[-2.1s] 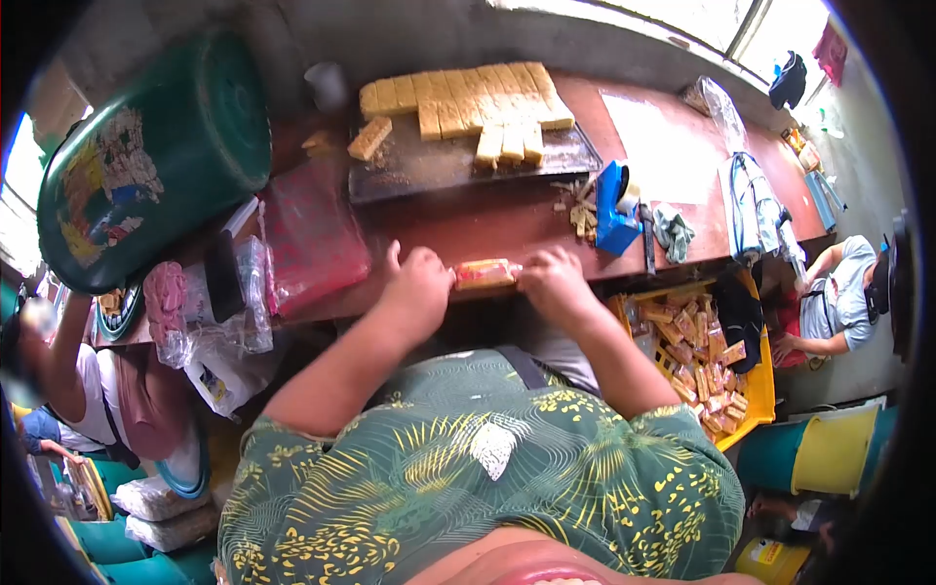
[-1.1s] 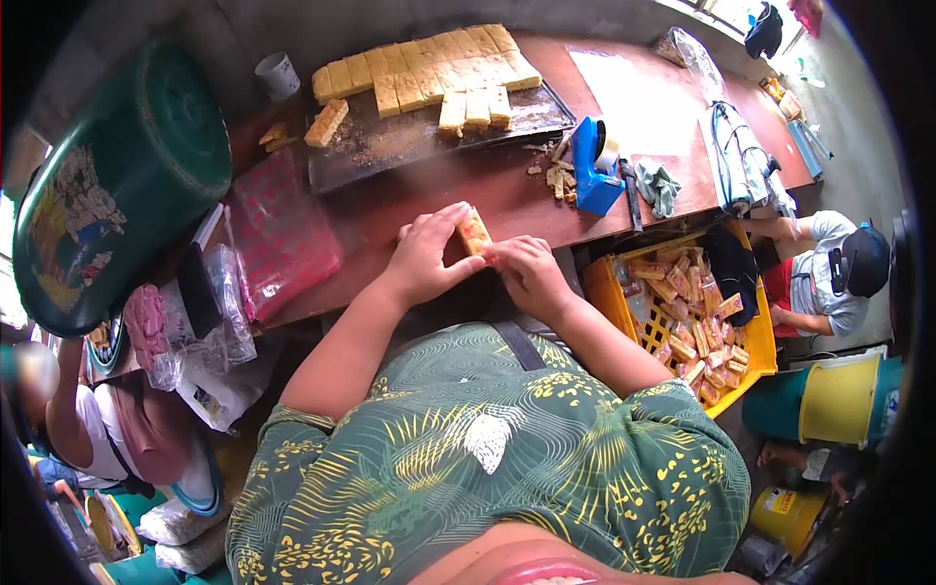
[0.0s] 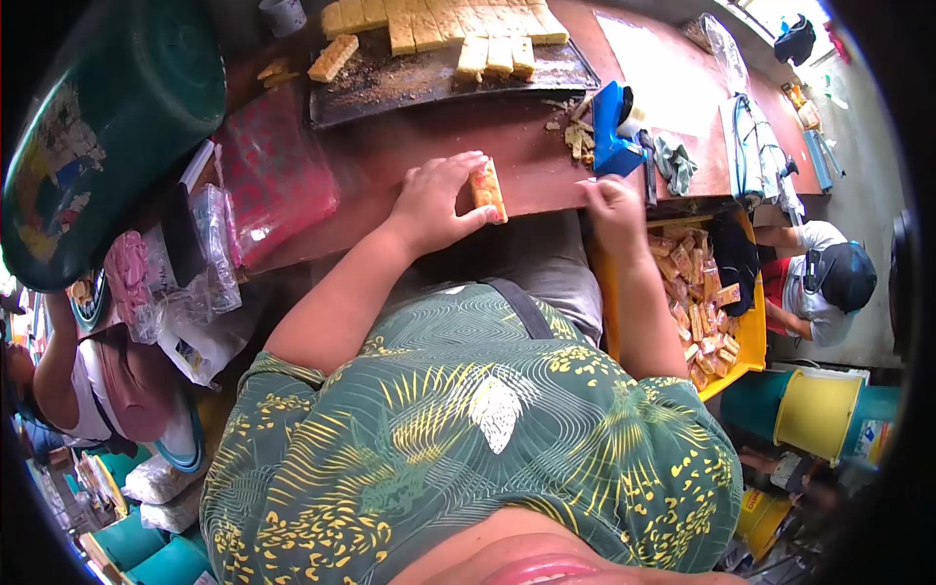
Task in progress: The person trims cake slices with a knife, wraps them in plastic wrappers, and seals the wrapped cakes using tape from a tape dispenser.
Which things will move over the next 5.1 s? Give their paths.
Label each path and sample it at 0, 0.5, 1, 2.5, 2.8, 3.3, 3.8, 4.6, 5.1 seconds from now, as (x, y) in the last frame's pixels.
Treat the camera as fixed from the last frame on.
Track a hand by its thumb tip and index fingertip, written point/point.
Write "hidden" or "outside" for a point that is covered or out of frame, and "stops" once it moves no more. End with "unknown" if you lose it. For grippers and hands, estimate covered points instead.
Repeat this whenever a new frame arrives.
wrapped cake slice: (487, 192) (487, 190) (491, 191) (473, 205) (487, 206) hidden hidden hidden hidden
yellow cake slice: (522, 56) (522, 56) (522, 56) (522, 56) (522, 56) (522, 56) (524, 51) (582, 89) (569, 137)
clear plastic wrapper with red print: hidden hidden hidden hidden hidden hidden hidden (281, 159) (475, 204)
left hand: (491, 215)/(480, 161) (467, 211)/(480, 159) (469, 205)/(475, 163) (483, 221)/(471, 192) (487, 223)/(474, 198) (288, 159)/(269, 152) (281, 160)/(271, 171) (265, 148)/(267, 151) (480, 211)/(475, 171)
right hand: (579, 185)/(584, 193) (485, 185)/(502, 155) (573, 184)/(586, 166) (468, 203)/(494, 202) (490, 246)/(510, 217) (713, 147)/(730, 134) (532, 74)/(542, 34) (600, 99)/(573, 90) (582, 144)/(575, 123)

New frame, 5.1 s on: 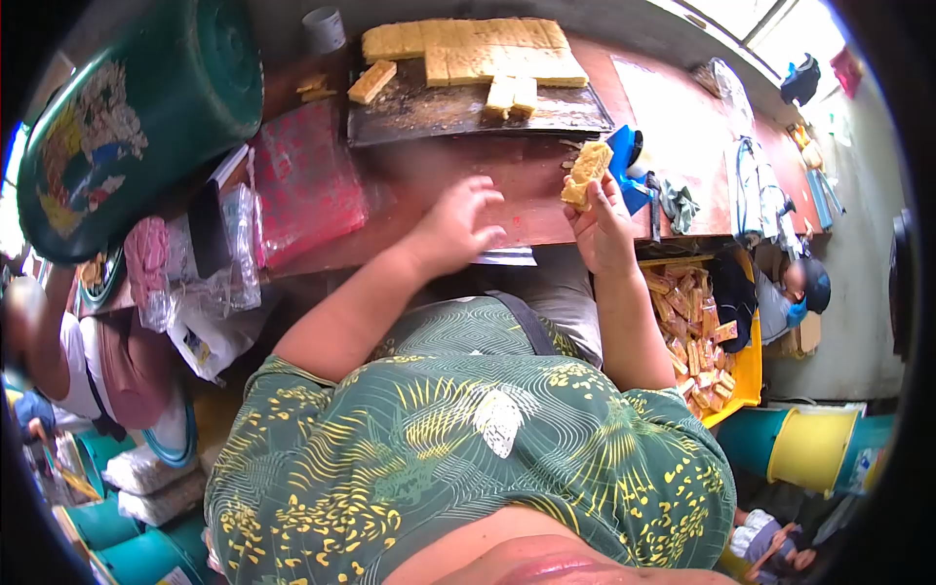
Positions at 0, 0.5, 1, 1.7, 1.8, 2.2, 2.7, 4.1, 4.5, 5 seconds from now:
yellow cake slice: (586, 174) (468, 195) (471, 220) (471, 220) (471, 220) (478, 220) (484, 220) (466, 226) (465, 203) (486, 224)
clear plastic wrapper with red print: (494, 231) (472, 239) (478, 239) (489, 213) (491, 206) (501, 208) (493, 222) (488, 227) (495, 201) (499, 217)
left hand: (499, 238)/(496, 201) (450, 239)/(427, 193) (447, 231)/(424, 192) (472, 180)/(459, 168) (475, 178)/(471, 167) (490, 220)/(499, 171) (458, 211)/(457, 185) (447, 236)/(446, 232) (477, 192)/(475, 181) (505, 246)/(499, 191)
right hand: (595, 182)/(589, 163) (486, 217)/(480, 171) (526, 260)/(525, 205) (522, 260)/(521, 247) (523, 237)/(526, 226) (503, 214)/(511, 199) (525, 214)/(527, 210) (533, 233)/(528, 229) (502, 270)/(520, 216) (520, 245)/(505, 230)

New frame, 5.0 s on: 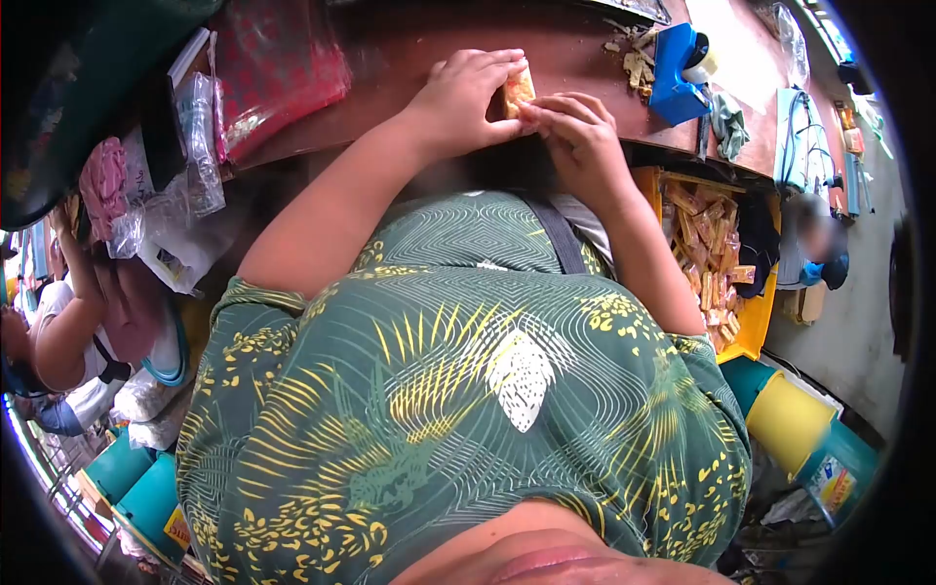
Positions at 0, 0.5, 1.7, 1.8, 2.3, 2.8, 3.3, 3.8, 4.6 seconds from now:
yellow cake slice: (518, 92) (550, 91) (544, 80) (544, 84) (553, 85) (559, 86) (565, 87) (556, 89) (539, 100)
right hand: (542, 128)/(524, 108) (712, 100)/(697, 98) (594, 285)/(567, 258) (593, 291)/(566, 259) (566, 252)/(549, 220) (562, 256)/(529, 217) (593, 268)/(592, 224) (513, 170)/(488, 130) (449, 166)/(445, 156)

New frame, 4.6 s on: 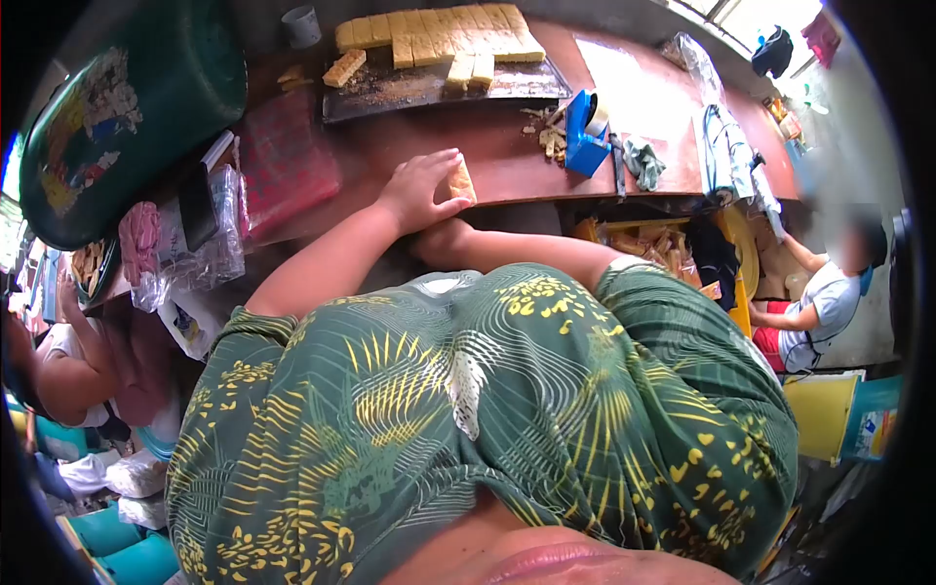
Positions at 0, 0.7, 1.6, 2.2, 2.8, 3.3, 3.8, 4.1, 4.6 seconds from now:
right hand: (424, 261)/(420, 254) (577, 309)/(580, 291) (399, 303)/(390, 297) (399, 287)/(390, 276) (625, 152)/(628, 146) (613, 152)/(609, 145) (626, 130)/(625, 125) (611, 185)/(613, 181) (617, 175)/(610, 184)

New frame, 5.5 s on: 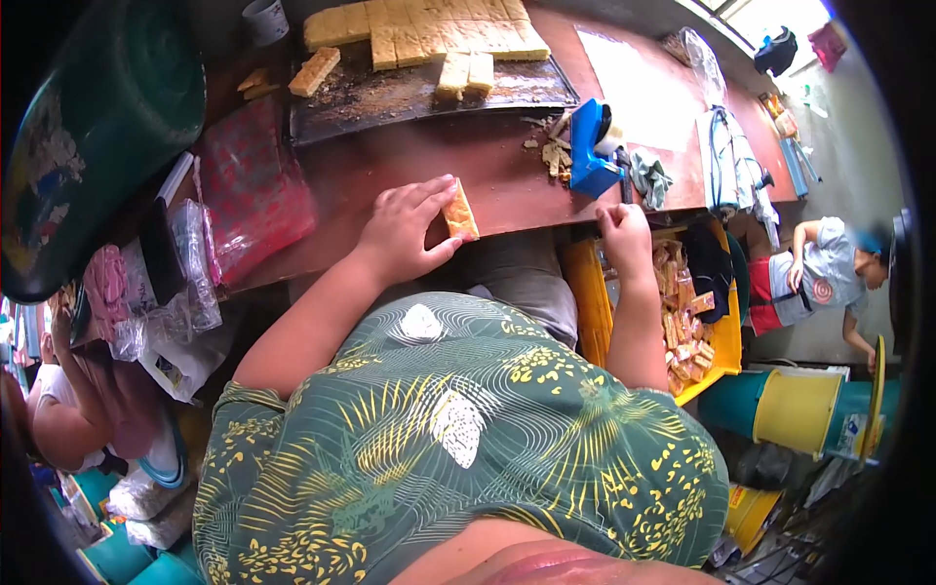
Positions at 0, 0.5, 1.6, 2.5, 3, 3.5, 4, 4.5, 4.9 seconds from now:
yellow cake slice: (459, 212) (457, 209) (464, 205) (469, 230) hidden hidden hidden hidden hidden
clear plastic wrapper with red print: (459, 212) (457, 209) (464, 205) (469, 230) hidden hidden hidden hidden hidden
left hand: (454, 241)/(450, 189) (439, 238)/(449, 186) (449, 219)/(442, 191) (455, 246)/(454, 219) (402, 216)/(398, 201) unknown
right hand: (599, 212)/(606, 216) (458, 223)/(469, 204) (610, 184)/(616, 194) (472, 256)/(486, 230) (690, 228)/(702, 218) (502, 147)/(496, 118) (584, 216)/(576, 171) (692, 308)/(731, 203) (715, 283)/(727, 212)

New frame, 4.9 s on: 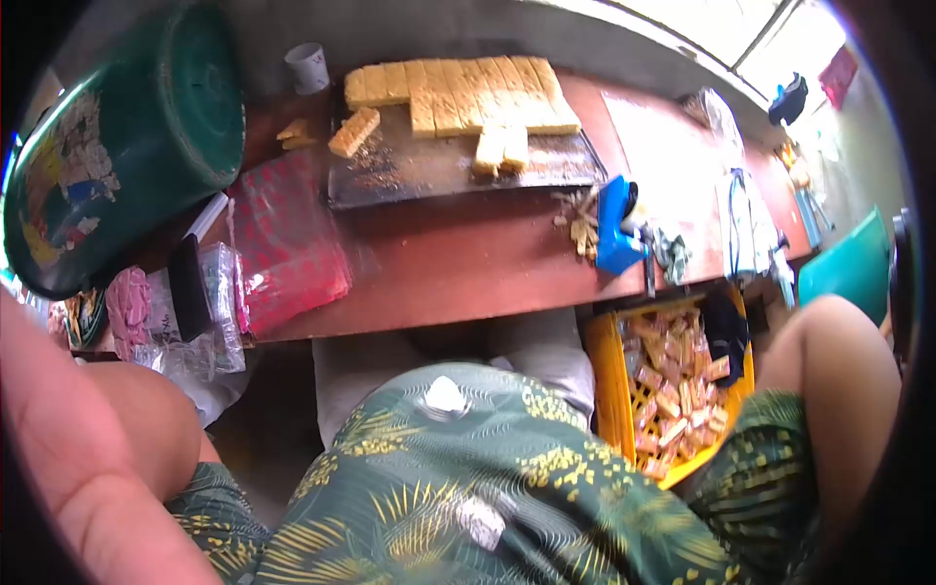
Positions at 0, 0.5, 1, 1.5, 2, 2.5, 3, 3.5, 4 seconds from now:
yellow cake slice: (515, 148) (515, 148) (529, 145) (568, 206) (567, 220) (531, 248) (465, 264) (473, 275) (473, 275)
clear plastic wrapper with red print: hidden hidden hidden hidden (294, 205) (461, 281) (456, 288) (462, 263) (465, 294)
right hand: (724, 388)/(739, 336) (522, 177)/(529, 148) (530, 158)/(544, 130) (590, 217)/(569, 195) (580, 231)/(568, 212) (532, 275)/(533, 239) (478, 279)/(471, 238) (488, 325)/(481, 315) (508, 344)/(504, 336)

